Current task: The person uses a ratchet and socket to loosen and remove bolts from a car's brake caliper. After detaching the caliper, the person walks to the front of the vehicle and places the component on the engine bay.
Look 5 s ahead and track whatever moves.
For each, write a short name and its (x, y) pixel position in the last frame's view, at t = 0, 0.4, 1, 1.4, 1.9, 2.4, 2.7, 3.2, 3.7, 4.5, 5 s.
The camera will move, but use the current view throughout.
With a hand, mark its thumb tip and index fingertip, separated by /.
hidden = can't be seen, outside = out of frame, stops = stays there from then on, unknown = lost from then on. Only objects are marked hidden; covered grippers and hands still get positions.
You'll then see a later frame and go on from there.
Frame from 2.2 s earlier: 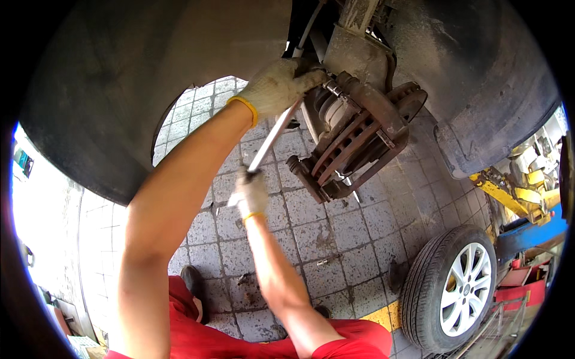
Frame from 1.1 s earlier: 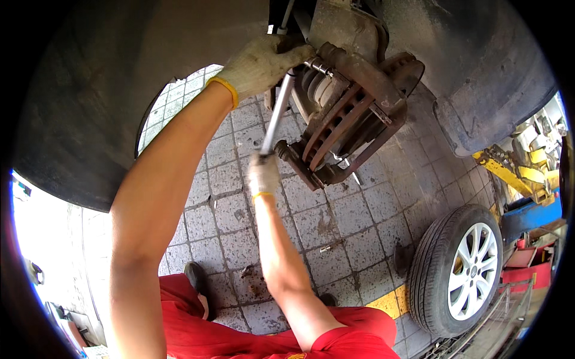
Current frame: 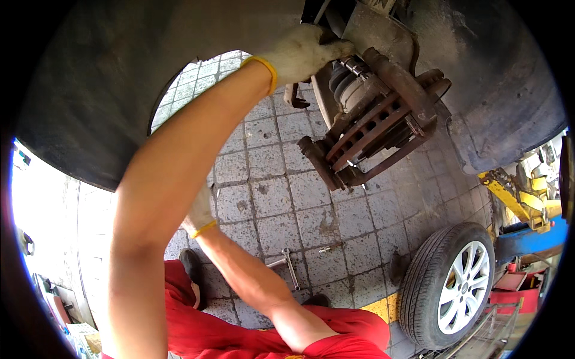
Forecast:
long chrome ratchet wrench: (296, 113) (332, 110) (291, 110) (283, 114) (272, 120) (261, 126) (275, 123) (272, 105) (300, 116) (278, 116) (335, 111)
chrome socket with adapter: (354, 66) (367, 66) (333, 64) (340, 61) (338, 61) (347, 64) (348, 65) (359, 64) (362, 67) (361, 65) (384, 71)
left hand: (347, 52)/(322, 50) (352, 54)/(328, 48) (333, 53)/(316, 50) (335, 55)/(315, 35) (322, 60)/(308, 52) (327, 54)/(308, 42) (326, 54)/(315, 51) (336, 44)/(316, 51) (319, 56)/(318, 50) (320, 56)/(328, 56) (307, 55)/(326, 52)
right hand: (174, 167)/(184, 154) (284, 137)/(286, 147) (264, 137)/(265, 145) (191, 165)/(202, 159) (236, 152)/(247, 142) (235, 156)/(245, 153) (245, 151)/(254, 148) (220, 147)/(219, 142) (274, 133)/(274, 143) (249, 140)/(248, 152) (295, 137)/(304, 135)

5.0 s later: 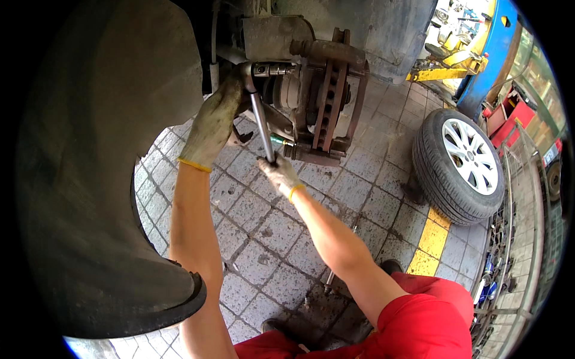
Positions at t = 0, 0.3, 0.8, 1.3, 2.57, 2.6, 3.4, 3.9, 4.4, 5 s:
long chrome ratchet wrench: (263, 128) (243, 155) (243, 156) (223, 182) (250, 163) (238, 173) (229, 181) (247, 147) (253, 140) (244, 158)
chrome socket with adapter: (275, 69) (259, 76) (262, 75) (264, 73) (273, 75) (265, 77) (265, 76) (255, 80) (259, 74) (262, 78)
left hand: (225, 91)/(232, 82) (227, 90)/(230, 87) (221, 87)/(228, 89) (220, 86)/(234, 97) (236, 96)/(236, 84) (233, 95)/(235, 86) (225, 90)/(234, 97) (219, 92)/(231, 97) (218, 93)/(230, 97) (213, 94)/(230, 97)
right hand: (252, 172)/(256, 166) (243, 213)/(250, 208) (241, 220)/(244, 211) (210, 271)/(216, 268) (243, 227)/(249, 222) (235, 240)/(241, 235) (219, 269)/(225, 262) (256, 202)/(258, 199) (257, 201)/(257, 191) (242, 231)/(246, 224)

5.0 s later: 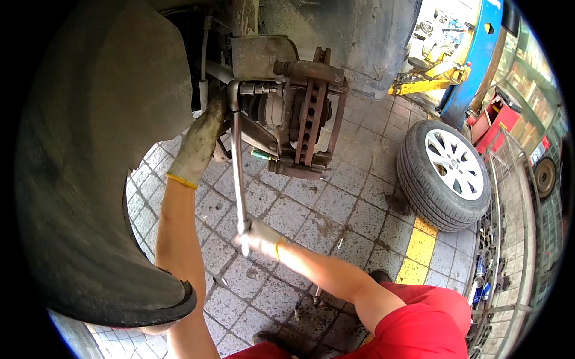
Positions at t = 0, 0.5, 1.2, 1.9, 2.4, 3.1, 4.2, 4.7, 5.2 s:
long chrome ratchet wrench: (238, 169) (220, 187) (226, 185) (228, 168) (219, 184) (220, 184) (216, 189) (232, 167) (263, 137)
chrome socket with adapter: (259, 89) (254, 90) (255, 89) (251, 86) (257, 91) (251, 89) (251, 87) (251, 88) (272, 84)
left hand: (211, 103)/(227, 107) (211, 106)/(218, 103) (211, 101)/(222, 100) (211, 101)/(224, 99) (200, 101)/(215, 98) (203, 103)/(219, 100) (204, 104)/(221, 100) (208, 102)/(223, 99) (214, 98)/(226, 96)
right hand: (235, 241)/(238, 234) (214, 285)/(220, 282) (221, 273)/(224, 269) (232, 238)/(234, 234) (207, 287)/(213, 275) (217, 274)/(221, 265) (213, 277)/(221, 262) (238, 232)/(242, 227) (256, 198)/(258, 193)

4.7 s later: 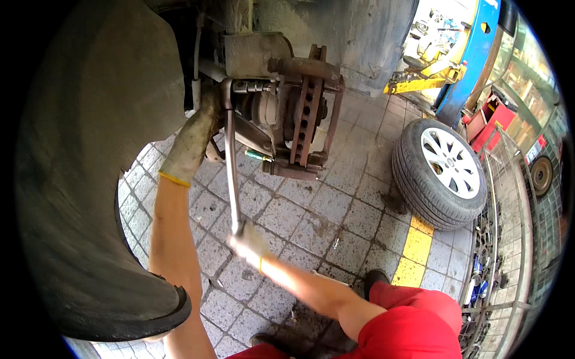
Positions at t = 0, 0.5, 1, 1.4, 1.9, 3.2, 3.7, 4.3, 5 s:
long chrome ratchet wrench: (231, 166) (263, 136) (236, 155) (215, 185) (211, 188) (239, 150) (204, 190) (233, 171) (235, 139)
chrome socket with adapter: (252, 86) (273, 82) (255, 86) (255, 83) (247, 86) hidden hidden (265, 85) (253, 87)
left hand: (208, 100)/(223, 96) (214, 96)/(226, 93) (212, 96)/(226, 93) (203, 96)/(217, 94) (196, 249)/(231, 246) (263, 208)/(258, 208) (208, 321)/(212, 309) (243, 249)/(237, 243) (255, 189)/(248, 183)
right hand: (236, 232)/(241, 227) (255, 197)/(257, 193) (244, 217)/(244, 209) (206, 281)/(219, 271) (209, 283)/(217, 266) (249, 99)/(235, 91) (252, 89)/(246, 85) (243, 93)/(250, 81) (237, 93)/(239, 84)

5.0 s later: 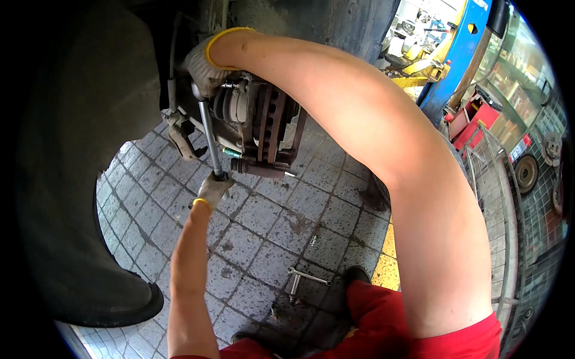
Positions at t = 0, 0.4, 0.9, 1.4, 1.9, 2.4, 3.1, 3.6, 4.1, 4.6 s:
long chrome ratchet wrench: (210, 137) (171, 187) (205, 141) (194, 177) (206, 170) (216, 151) (207, 175) (200, 185) (208, 139) (188, 186)
left hand: (232, 187)/(225, 180) (177, 305)/(181, 289) (228, 183)/(223, 181) (209, 260)/(209, 251) (223, 214)/(216, 222) (237, 190)/(231, 193) (221, 211)/(219, 213) (190, 213)/(198, 223) (226, 162)/(221, 164) (190, 219)/(198, 223)
right hand: (210, 92)/(213, 82) (217, 95)/(221, 83) (210, 91)/(216, 80) (212, 93)/(222, 82) (224, 93)/(218, 78) (217, 95)/(221, 87) (222, 93)/(216, 79) (227, 84)/(208, 69) (211, 92)/(199, 78) (218, 93)/(209, 77)

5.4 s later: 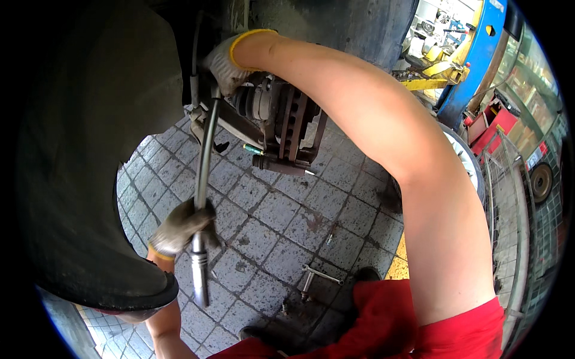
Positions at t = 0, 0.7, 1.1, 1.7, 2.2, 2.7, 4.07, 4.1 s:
long chrome ratchet wrench: (201, 184) (177, 191) (216, 141) (205, 173) (204, 235) (262, 286) (322, 292) (322, 292)
left hand: (207, 210)/(211, 212) (176, 211)/(192, 221) (229, 157)/(227, 164) (212, 193)/(213, 201) (176, 216)/(211, 245) (273, 261)/(276, 275) outside outside
right hand: (230, 89)/(235, 80) (227, 87)/(221, 75) (217, 93)/(216, 79) (231, 86)/(216, 72) (241, 203)/(237, 185) (291, 270)/(293, 258) outside outside

